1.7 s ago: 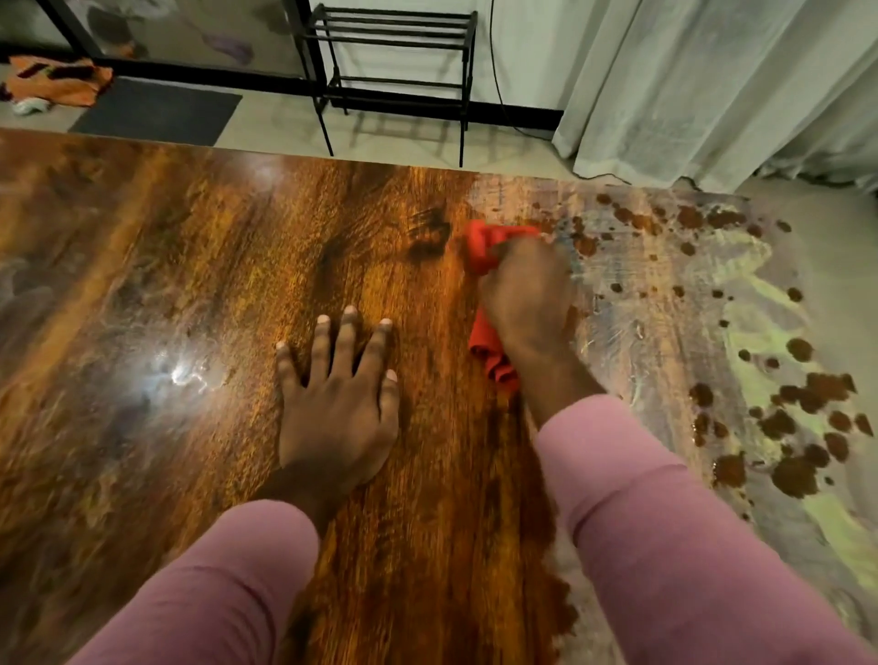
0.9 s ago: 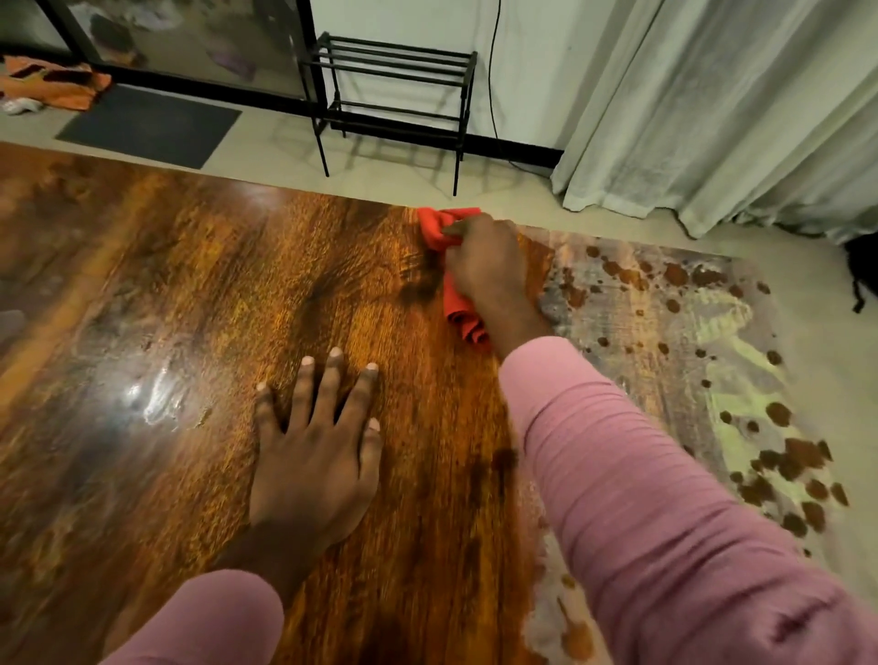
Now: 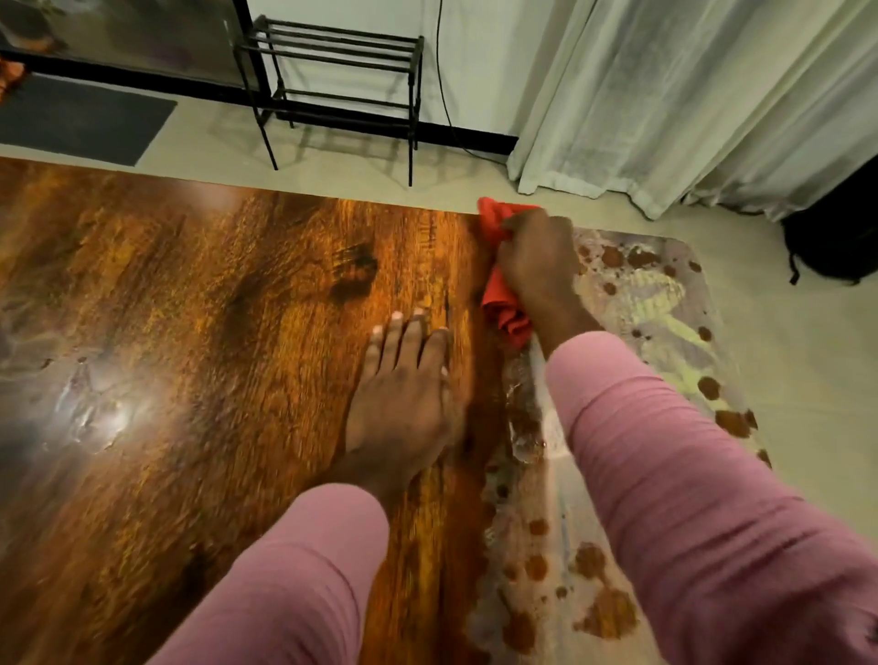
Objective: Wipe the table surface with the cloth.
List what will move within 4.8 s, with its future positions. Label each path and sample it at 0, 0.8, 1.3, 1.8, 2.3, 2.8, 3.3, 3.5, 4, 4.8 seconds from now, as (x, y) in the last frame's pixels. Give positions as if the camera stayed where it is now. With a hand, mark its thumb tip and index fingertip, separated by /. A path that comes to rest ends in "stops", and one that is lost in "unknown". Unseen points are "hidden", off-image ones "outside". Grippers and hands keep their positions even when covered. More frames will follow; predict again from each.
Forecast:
red cloth: (501, 271) (513, 322) (530, 386) (544, 430) (564, 466) (552, 525) (463, 624) (568, 631) outside outside
left hand: (440, 363)/(439, 318) (448, 373)/(437, 316) (445, 373)/(436, 318) (447, 377)/(435, 319) (447, 378)/(435, 322) (451, 379)/(435, 324) (453, 378)/(439, 320) (442, 415)/(434, 353) outside/(381, 608) outside/(380, 610)
right hand: (513, 238)/(510, 223) (508, 291)/(497, 259) (528, 356)/(511, 321) (555, 396)/(553, 360) (585, 435)/(588, 404) (562, 489)/(567, 447) (460, 596)/(447, 540) (584, 588)/(587, 532) outside/(581, 637) outside

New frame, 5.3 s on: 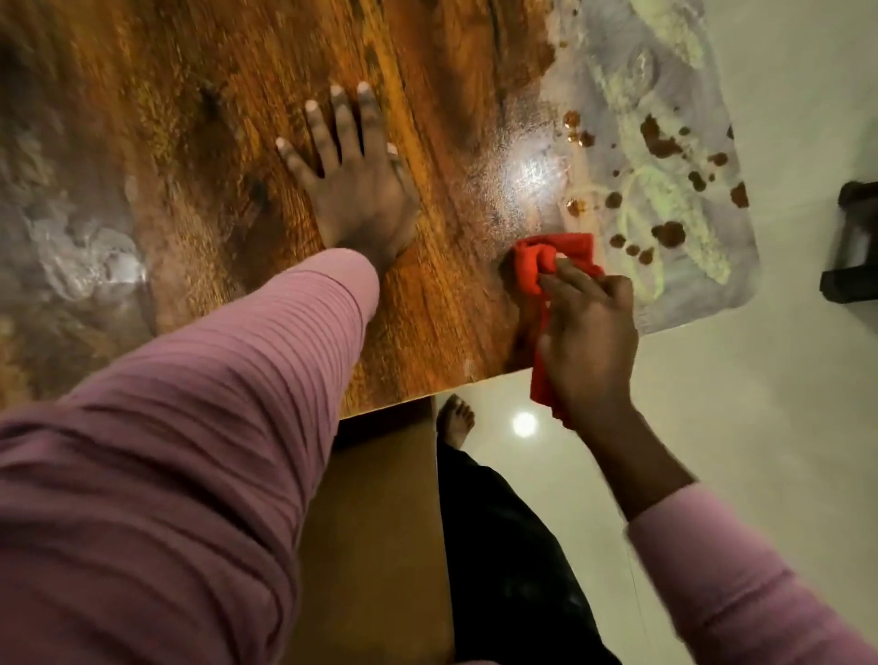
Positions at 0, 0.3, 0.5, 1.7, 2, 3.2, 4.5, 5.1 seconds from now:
red cloth: (551, 318) (488, 377) (551, 364) (690, 308) (602, 318) (631, 191) (595, 87) (557, 47)
left hand: (387, 149)/(357, 93) (387, 150)/(357, 93) (389, 152)/(359, 96) (498, 215)/(465, 166) (495, 218)/(465, 167) (499, 216)/(464, 169) (468, 84)/(425, 44) (471, 85)/(426, 50)
right hand: (551, 317)/(539, 273) (487, 408)/(468, 359) (546, 361)/(539, 318) (690, 296)/(683, 254) (592, 341)/(580, 292) (639, 171)/(644, 135) (602, 66)/(613, 25) (549, 39)/(535, 0)

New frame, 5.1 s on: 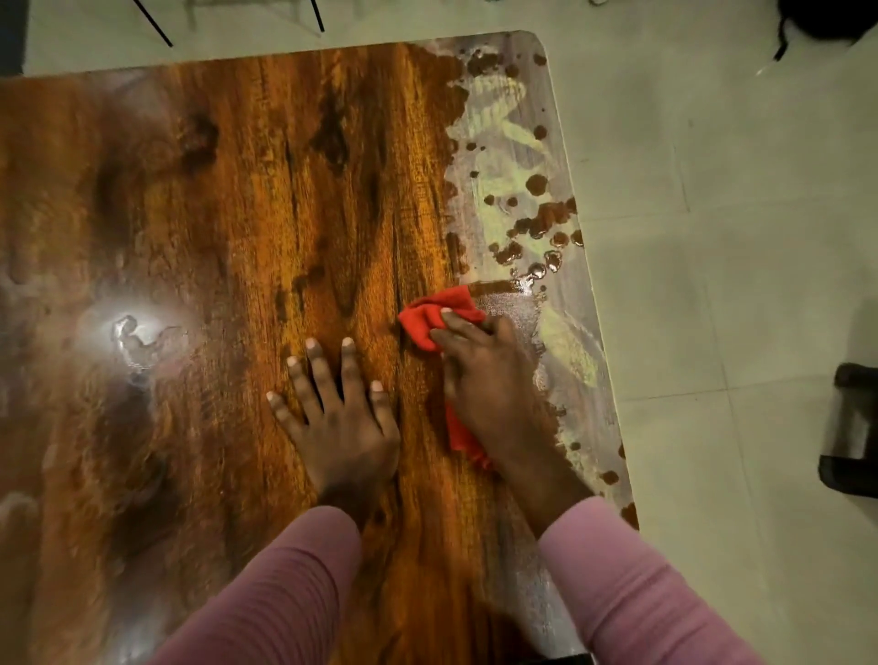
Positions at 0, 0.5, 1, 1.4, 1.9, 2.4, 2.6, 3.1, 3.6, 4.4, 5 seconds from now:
red cloth: (453, 363) (492, 307) (481, 262) (477, 242) (445, 245) (430, 210) (484, 167) (470, 105) (420, 87) (503, 120) (514, 183)
left hand: (372, 385)/(340, 344) (370, 386)/(338, 345) (371, 385)/(339, 344) (370, 384)/(338, 342) (371, 314)/(351, 289) (387, 172)/(367, 139) (397, 170)/(371, 131) (400, 168)/(375, 123) (400, 167)/(378, 122) (403, 169)/(382, 128) (402, 172)/(385, 130)
right hand: (446, 356)/(435, 322) (500, 282)/(501, 248) (485, 240)/(486, 214) (490, 218)/(489, 201) (441, 225)/(440, 196) (418, 181)/(408, 163) (492, 131)/(490, 116) (475, 62)/(480, 55) (422, 35)/(435, 29) (508, 81)/(503, 59) (518, 150)/(511, 121)

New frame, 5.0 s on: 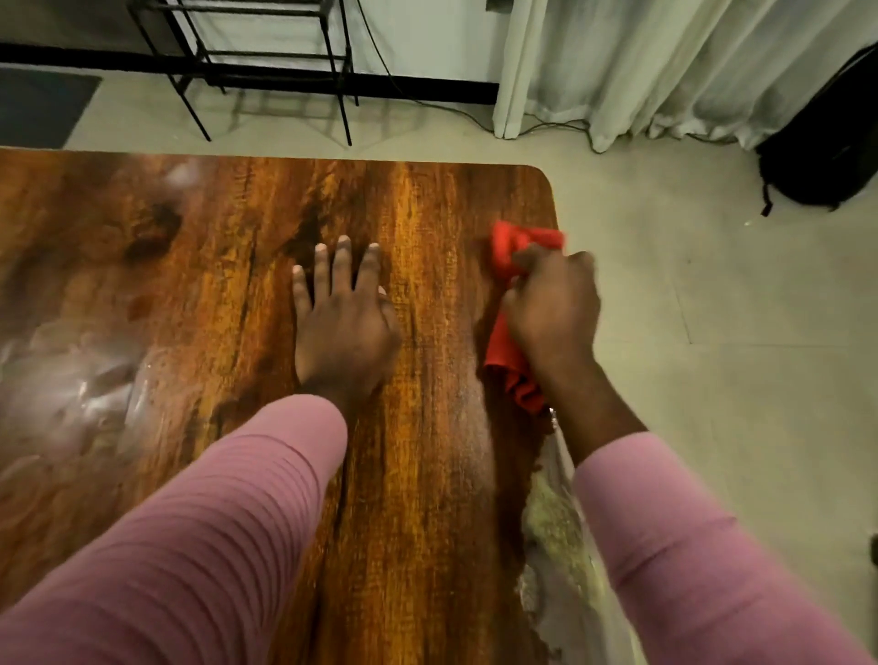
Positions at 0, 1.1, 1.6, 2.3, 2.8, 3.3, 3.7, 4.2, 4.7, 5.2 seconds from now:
red cloth: (510, 315) (548, 433) (511, 554) (576, 600) outside outside outside outside outside outside
left hand: (380, 290)/(369, 243) (441, 383)/(426, 328) (452, 509)/(424, 434) (448, 512)/(429, 436) (448, 517)/(434, 440) (450, 522)/(442, 449) outside/(440, 612) outside outside outside
right hand: (517, 281)/(512, 250) (574, 394)/(566, 357) (509, 538)/(497, 484) (601, 564)/(590, 509) outside/(549, 616) outside outside outside outside outside

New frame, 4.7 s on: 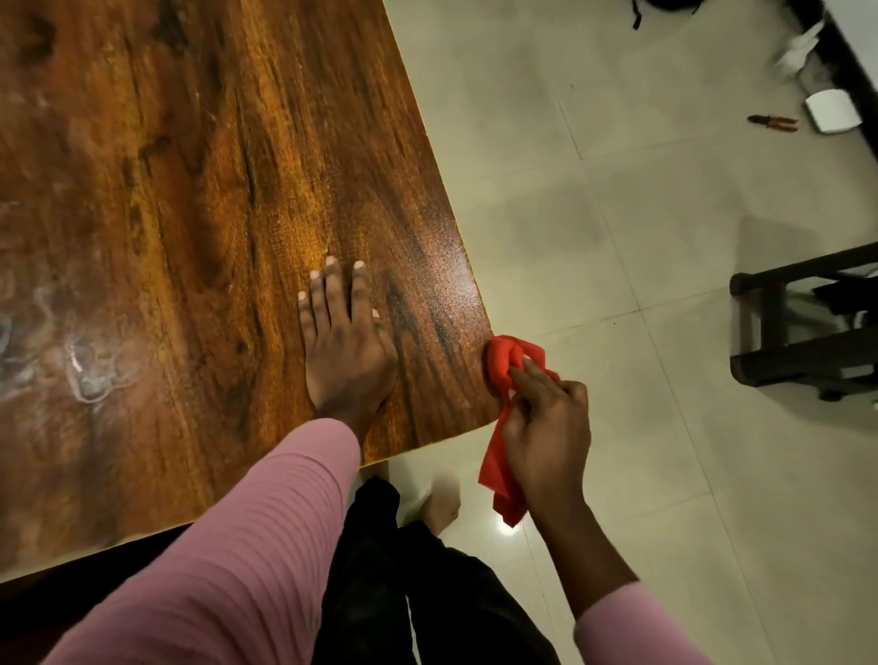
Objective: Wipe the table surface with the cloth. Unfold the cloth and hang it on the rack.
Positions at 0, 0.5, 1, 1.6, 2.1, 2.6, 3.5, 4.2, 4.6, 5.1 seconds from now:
red cloth: (508, 422) (485, 348) (486, 294) (575, 260) (703, 119) outside outside outside outside outside
left hand: (371, 313)/(350, 266) (372, 314)/(349, 266) (369, 309)/(349, 268) (427, 268)/(403, 226) (595, 146)/(574, 72) outside outside outside outside outside
right hand: (516, 404)/(512, 364) (479, 338)/(465, 304) (508, 309)/(496, 284) (599, 186)/(573, 199) (715, 69)/(708, 49) outside outside outside outside outside

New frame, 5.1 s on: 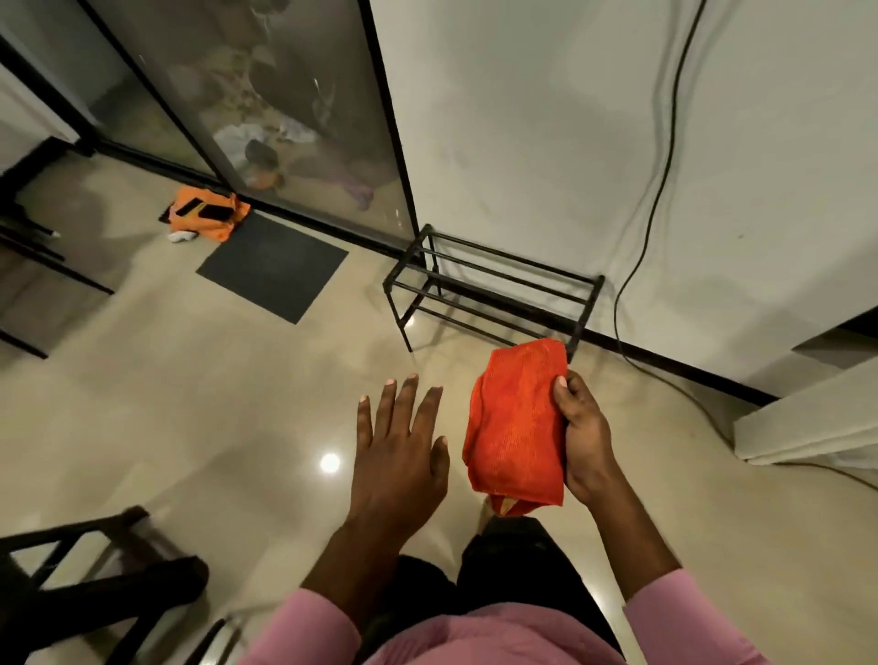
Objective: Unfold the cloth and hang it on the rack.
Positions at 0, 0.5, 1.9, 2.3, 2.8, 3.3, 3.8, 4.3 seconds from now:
red cloth: (519, 425) (446, 355) (455, 366) (446, 367) (454, 364) stops
left hand: (441, 438)/(433, 385) (399, 344)/(406, 311) (449, 349)/(457, 350) (455, 358)/(459, 351) (439, 337)/(441, 339) (463, 373)/(466, 357) (461, 352)/(466, 358) (463, 355)/(461, 329)
right hand: (554, 375)/(540, 367) (484, 329)/(480, 325) (464, 354)/(476, 343) (457, 353)/(460, 348) (485, 357)/(476, 353) (470, 353)/(476, 348) (476, 352)/(471, 350) (467, 350)/(467, 344)

